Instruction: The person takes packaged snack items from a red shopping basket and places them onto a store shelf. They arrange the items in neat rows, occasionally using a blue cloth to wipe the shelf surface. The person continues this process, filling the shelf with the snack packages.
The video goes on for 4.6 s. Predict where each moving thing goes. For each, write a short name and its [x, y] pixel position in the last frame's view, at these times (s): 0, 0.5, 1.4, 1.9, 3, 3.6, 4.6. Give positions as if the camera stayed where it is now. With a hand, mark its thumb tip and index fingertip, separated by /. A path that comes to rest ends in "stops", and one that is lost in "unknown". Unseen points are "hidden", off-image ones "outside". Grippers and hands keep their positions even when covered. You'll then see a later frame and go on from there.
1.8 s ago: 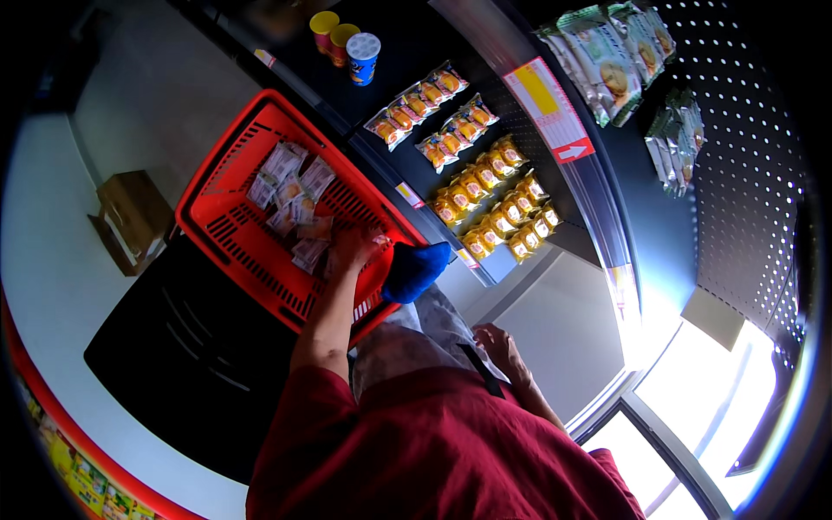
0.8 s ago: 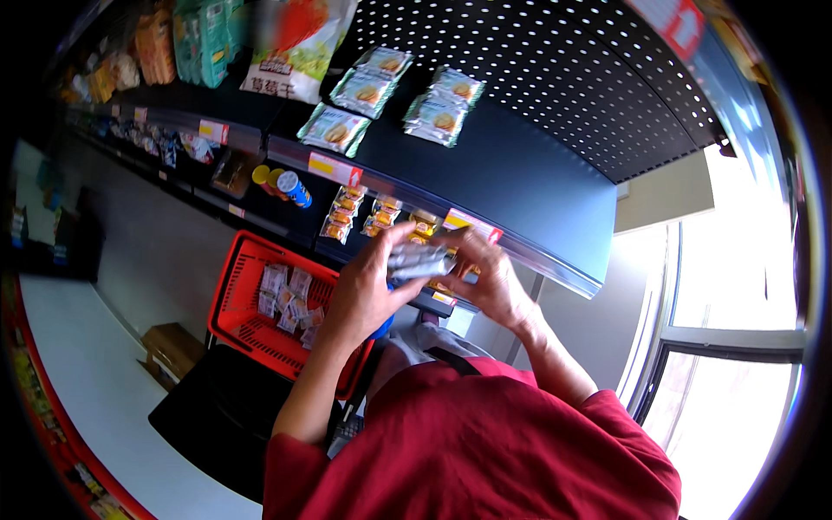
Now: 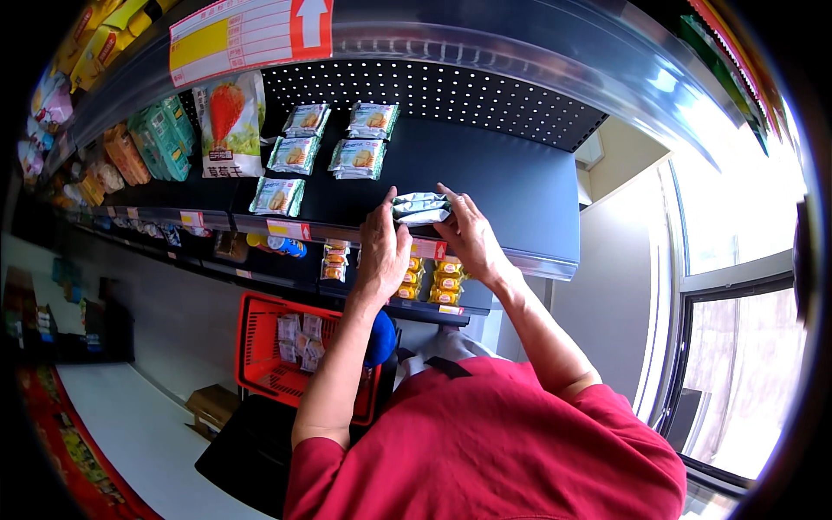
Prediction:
stack of green-white snack packets: [421, 208] [410, 206] [353, 201] stops
stack of green-white snack packets: hidden hidden hidden hidden [355, 370] [371, 365] [367, 362]
left hand: [404, 227]/[392, 189] [393, 220]/[383, 185] [334, 199]/[326, 190] [331, 196]/[320, 184] [358, 388]/[360, 391] [369, 360]/[375, 362] [372, 356]/[372, 361]
right hand: [440, 225]/[442, 187] [432, 221]/[433, 187] [368, 206]/[384, 202] [371, 205]/[386, 196] [427, 349]/[423, 346] [468, 351]/[466, 347] [463, 357]/[463, 353]

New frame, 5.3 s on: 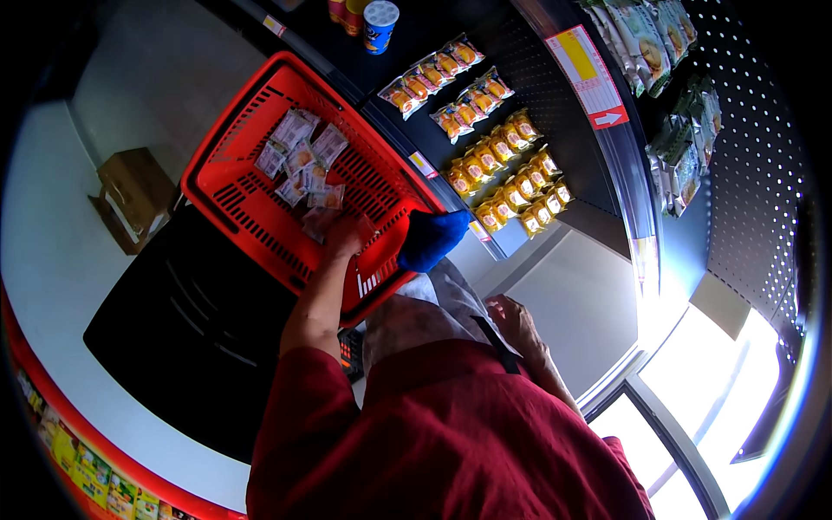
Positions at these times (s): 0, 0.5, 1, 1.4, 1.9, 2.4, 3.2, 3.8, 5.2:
stack of green-white snack packets: [364, 230] [354, 231] [451, 270] [672, 306] [674, 252] [672, 267] [674, 265] hidden hidden
left hand: [373, 227]/[359, 227] [356, 239]/[346, 218] [440, 288]/[436, 251] [654, 321]/[699, 294] [657, 264]/[696, 229] [649, 272]/[686, 248] [655, 262]/[682, 239] [696, 164]/[694, 135] [683, 148]/[689, 136]
right hand: [491, 310]/[490, 301] [490, 305]/[489, 294] [501, 318]/[531, 266] [654, 322]/[677, 303] [659, 272]/[686, 253] [660, 285]/[692, 263] [662, 282]/[683, 264] [682, 199]/[681, 197] [685, 191]/[686, 191]

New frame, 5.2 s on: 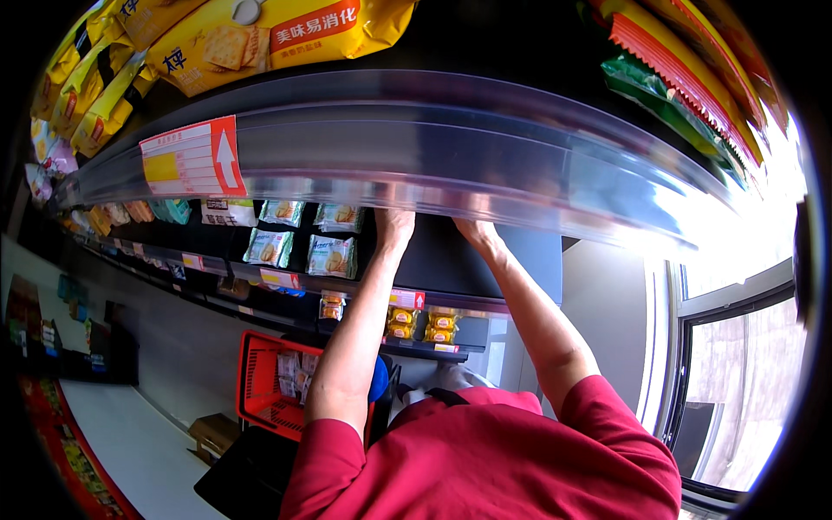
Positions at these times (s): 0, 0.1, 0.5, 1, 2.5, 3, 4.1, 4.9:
left hand: [406, 187]/[402, 175] [402, 187]/[397, 172] [403, 197]/[394, 169] [406, 240]/[394, 217] [349, 394]/[341, 385] [353, 400]/[349, 400] [359, 392]/[351, 391] [364, 388]/[347, 388]
right hand: [449, 196]/[452, 192] [442, 195]/[446, 194] [433, 196]/[447, 186] [450, 194]/[459, 173] [453, 385]/[449, 379] [448, 386]/[444, 380] [445, 391]/[441, 386] [447, 394]/[443, 387]

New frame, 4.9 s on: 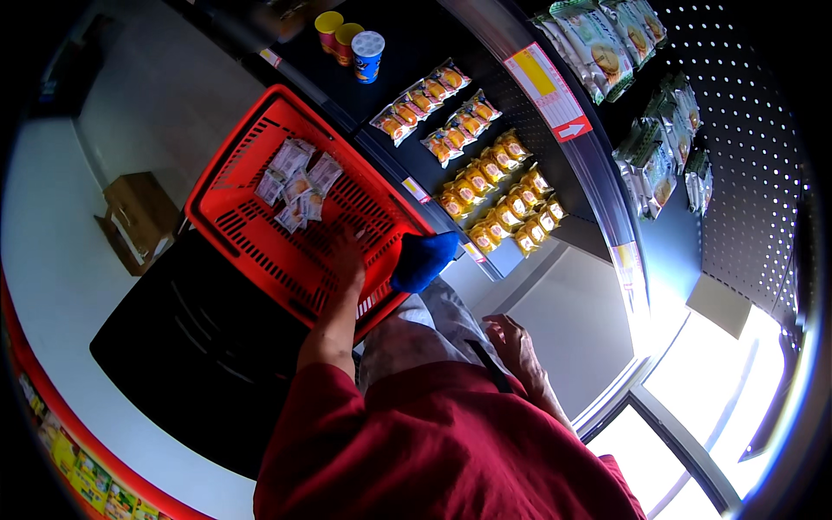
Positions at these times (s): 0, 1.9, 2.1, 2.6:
stack of green-white snack packets: [341, 243] [592, 342] [668, 308] [663, 250]
left hand: [366, 237]/[344, 224] [575, 357]/[589, 315] [650, 329]/[684, 286] [651, 259]/[688, 217]
right hand: [491, 330]/[488, 319] [588, 361]/[624, 322] [656, 328]/[681, 307] [650, 270]/[674, 255]

